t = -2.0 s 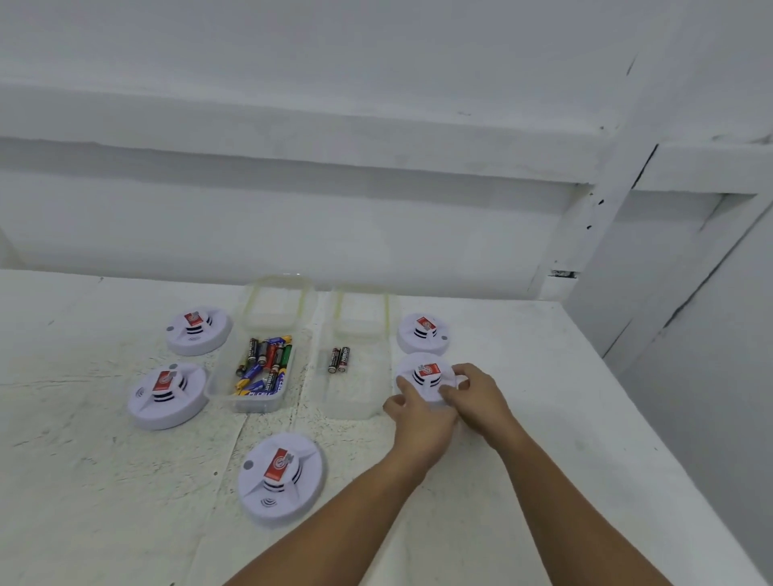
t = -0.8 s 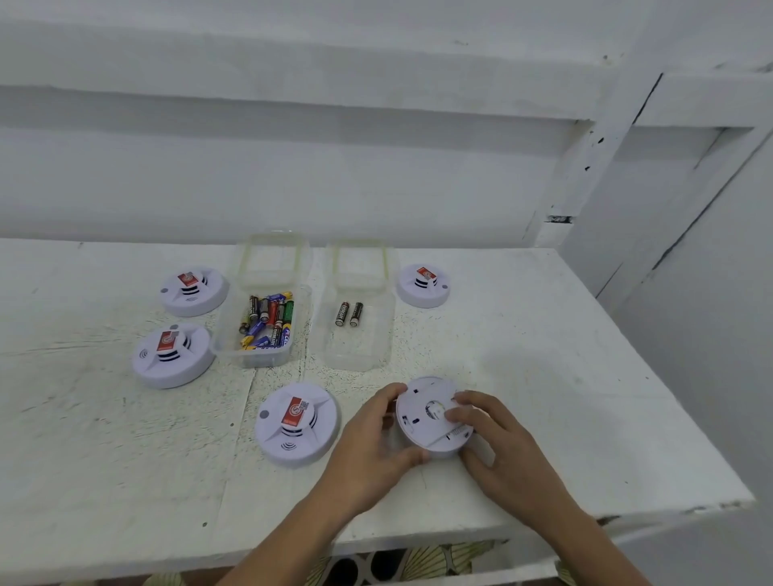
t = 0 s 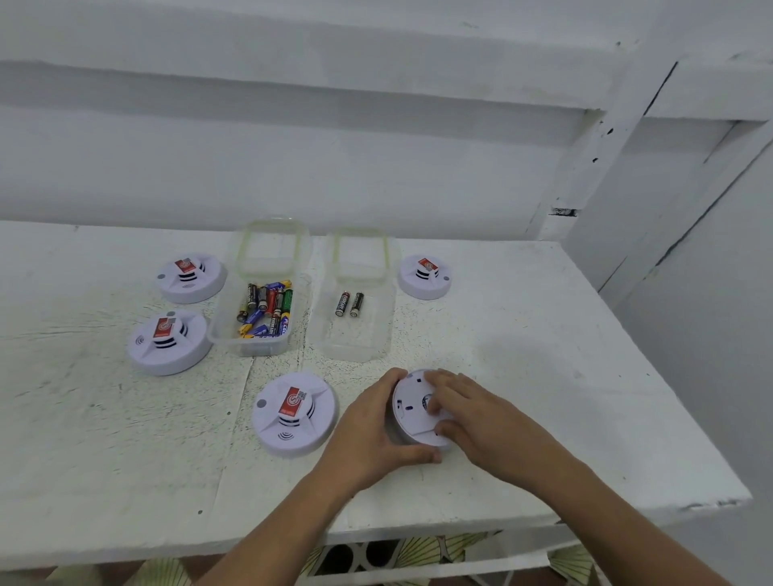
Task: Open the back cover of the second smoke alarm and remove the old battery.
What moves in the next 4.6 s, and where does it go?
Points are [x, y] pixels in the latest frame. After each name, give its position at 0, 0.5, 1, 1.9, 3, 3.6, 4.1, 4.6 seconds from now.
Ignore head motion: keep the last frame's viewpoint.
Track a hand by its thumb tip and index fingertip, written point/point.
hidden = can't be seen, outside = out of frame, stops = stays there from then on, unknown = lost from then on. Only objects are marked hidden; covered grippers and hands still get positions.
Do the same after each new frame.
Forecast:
left hand: [449, 459]/[421, 381] [445, 455]/[417, 378] [453, 446]/[434, 372] [443, 450]/[429, 368] [448, 447]/[431, 377] [447, 447]/[431, 385] [447, 451]/[431, 376] [453, 448]/[436, 376]
right hand: [435, 413]/[423, 399] [436, 414]/[428, 405] [450, 409]/[420, 368] [435, 427]/[418, 364] [452, 439]/[405, 376] [455, 437]/[405, 385] [446, 425]/[412, 376] [435, 423]/[432, 381]

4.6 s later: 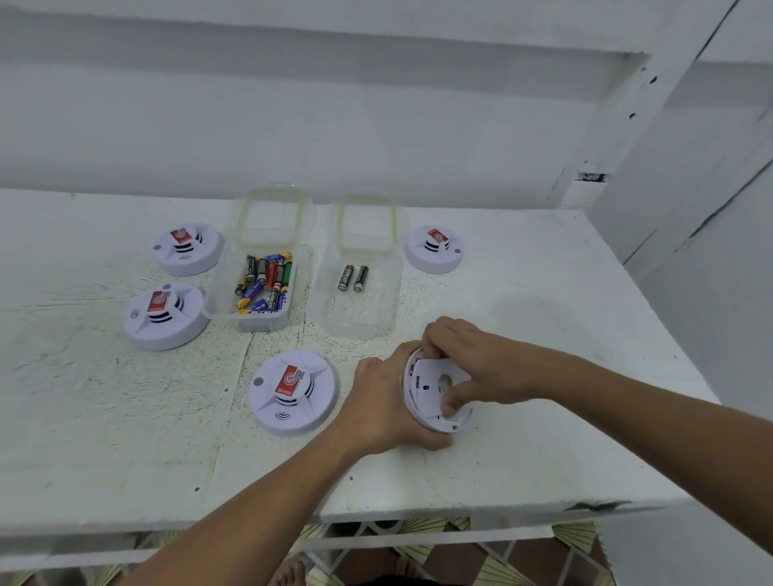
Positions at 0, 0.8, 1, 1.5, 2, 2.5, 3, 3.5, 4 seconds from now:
white round smoke alarm: [437, 391] [437, 389] [438, 389] [433, 388] [431, 389] [431, 385] [303, 320] [207, 296] [220, 279]
white oblong back cover plate: [444, 385] [502, 340] [501, 341] [519, 353] stops
black and silver AA battery: hidden [428, 384] [427, 383] [429, 386] [431, 388] [432, 372] [368, 273] [361, 274] [354, 275]
blue and yellow AA battery: hidden [419, 383] [418, 384] [420, 385] [421, 384] [413, 378] [270, 316] [170, 292] [185, 276]
left hand: [458, 434]/[442, 356] [452, 443]/[438, 351] [450, 443]/[435, 350] [457, 435]/[454, 353] [454, 434]/[443, 364] [451, 437]/[437, 353] [326, 379]/[303, 281] [233, 354]/[202, 257] [250, 336]/[217, 246]
right hand: [439, 406]/[438, 362] [503, 350]/[508, 326] [504, 347]/[506, 327] [439, 365]/[428, 365] [432, 365]/[428, 368] [433, 347]/[442, 350] [370, 257]/[373, 253] [363, 261]/[347, 262] [352, 243]/[341, 243]

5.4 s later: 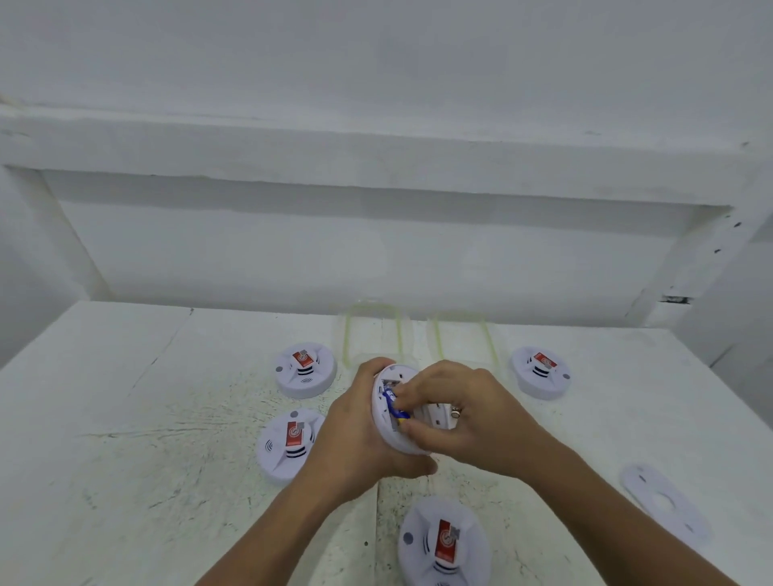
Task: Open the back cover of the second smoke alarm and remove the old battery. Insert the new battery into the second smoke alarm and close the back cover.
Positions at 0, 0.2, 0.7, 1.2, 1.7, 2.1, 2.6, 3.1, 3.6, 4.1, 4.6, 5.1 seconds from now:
white round smoke alarm: [406, 410] [404, 409] [361, 390] [329, 386] [314, 390] [314, 396] [333, 399] [360, 407] [375, 422] [383, 430] stops
blue and yellow AA battery: [394, 405] [395, 402] [480, 388] [481, 397] [482, 405] stops
black and silver AA battery: hidden hidden hidden hidden [379, 392] [367, 392] [372, 367] [352, 409] [363, 425] [372, 436] [378, 434] [374, 426]
left hand: [438, 465]/[402, 366] [435, 466]/[399, 363] [395, 439]/[349, 355] [361, 438]/[325, 351] [330, 438]/[310, 358] [321, 445]/[307, 360] [343, 452]/[323, 360] [363, 460]/[353, 368] [371, 480]/[370, 376] [374, 479]/[379, 385] [381, 479]/[381, 383] [381, 472]/[379, 378]
right hand: [403, 420]/[394, 406] [411, 410]/[393, 399] [492, 393]/[488, 396] [491, 401]/[482, 408] [398, 384]/[387, 385] [388, 401]/[380, 401] [386, 381]/[371, 364] [363, 422]/[343, 399] [375, 435]/[361, 414] [382, 450]/[373, 429] [390, 449]/[380, 428] [385, 446]/[374, 423]

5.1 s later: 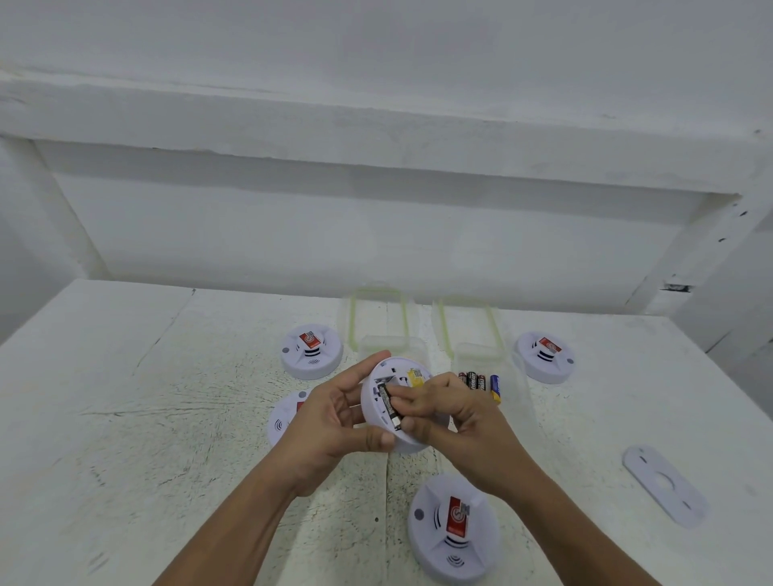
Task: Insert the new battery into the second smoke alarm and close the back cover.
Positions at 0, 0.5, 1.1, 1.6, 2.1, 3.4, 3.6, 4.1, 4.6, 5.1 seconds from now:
white round smoke alarm: [400, 404] [396, 389] [324, 379] [330, 374] [369, 389] [394, 399] [396, 399] [398, 396] [411, 394] [540, 483]
black and silver AA battery: [390, 405] [385, 390] [307, 381] [313, 378] [354, 392] [378, 400] [382, 401] [383, 400] [396, 398] [522, 482]
blue and yellow AA battery: hidden hidden [382, 421] [377, 421] [382, 348] [390, 397] [391, 397] [394, 398] [405, 396] [535, 484]
left hand: [399, 449]/[394, 358] [405, 431]/[389, 347] [322, 421]/[314, 345] [332, 416]/[316, 339] [364, 436]/[352, 355] [394, 441]/[377, 358] [390, 439]/[380, 357] [387, 439]/[384, 357] [407, 436]/[395, 354] [529, 530]/[520, 429]
right hand: [401, 424]/[390, 401] [403, 406]/[385, 387] [398, 374]/[384, 376] [390, 415]/[376, 416] [381, 340]/[380, 328] [384, 371]/[391, 382] [382, 375]/[391, 370] [382, 375]/[382, 356] [400, 374]/[400, 346] [530, 456]/[526, 426]

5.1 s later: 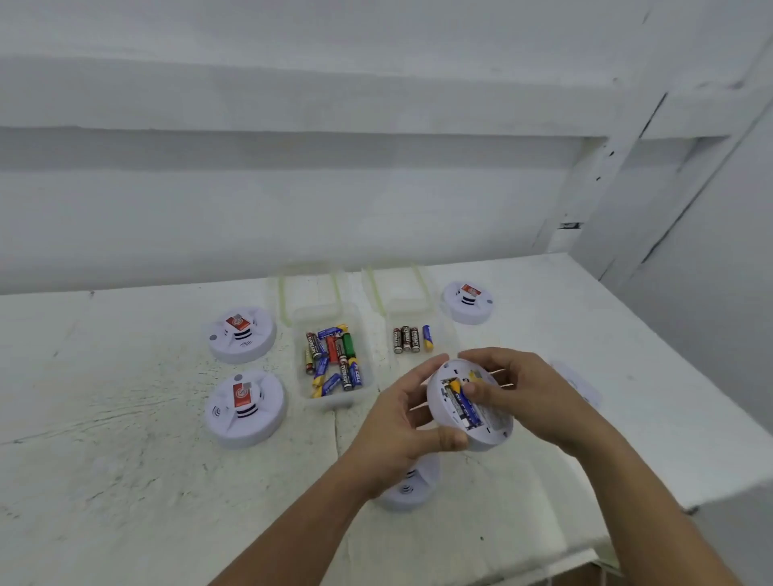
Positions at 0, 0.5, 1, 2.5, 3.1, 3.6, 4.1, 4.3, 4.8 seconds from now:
white round smoke alarm: [470, 404] [539, 428] [536, 430] [536, 432] [533, 433] [536, 432] [544, 435] stops
white oblong back cover plate: [577, 384] [577, 384] [564, 375] [524, 427] [516, 430] [519, 427] [529, 426] stops
black and silver AA battery: [455, 406] [525, 435] [518, 437] hidden hidden hidden hidden hidden hidden
blue and yellow AA battery: [465, 404] [541, 431] [535, 434] hidden hidden hidden hidden hidden hidden
left hand: [465, 444]/[450, 362] [546, 474]/[513, 398] [545, 481]/[499, 396] [548, 482]/[518, 403] [551, 484]/[517, 401] [549, 482]/[527, 409] [567, 479]/[533, 403] [585, 481]/[540, 392] [571, 462]/[547, 403]
right hand: [460, 382]/[455, 358] [529, 415]/[523, 386] [556, 372]/[560, 368] [553, 436]/[518, 432] [542, 442]/[511, 432] [547, 446]/[514, 431] [565, 459]/[538, 410] [571, 463]/[554, 409] [559, 457]/[551, 407]

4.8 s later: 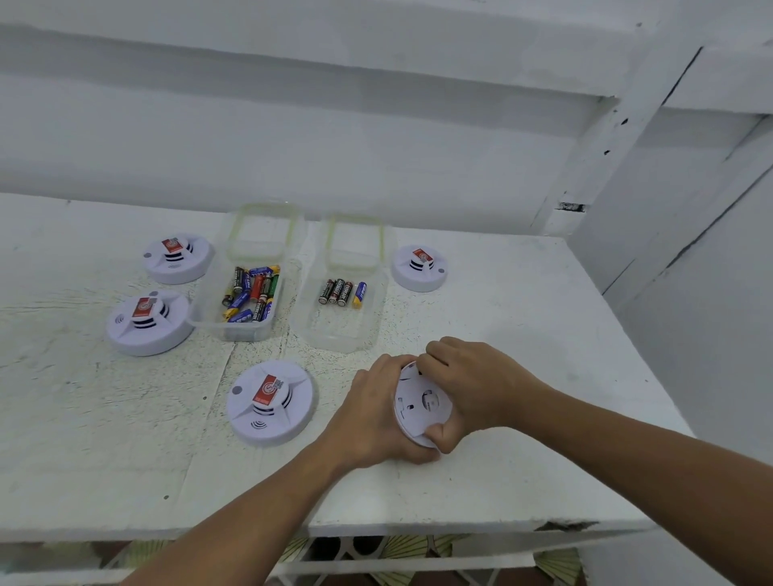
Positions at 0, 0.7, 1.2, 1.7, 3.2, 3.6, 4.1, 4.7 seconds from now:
white round smoke alarm: [424, 405] [424, 402] [431, 397] [430, 368] [419, 366] stops
left hand: [441, 440]/[432, 376] [439, 437]/[423, 396] [456, 431]/[446, 395] [416, 375]/[407, 403] [387, 381]/[390, 338] stops
right hand: [424, 431]/[438, 380] [422, 426]/[444, 380] [468, 436]/[446, 388] [462, 365]/[449, 352] [447, 376]/[439, 372] [448, 376]/[438, 375] [441, 384]/[441, 370] [441, 385]/[442, 372]

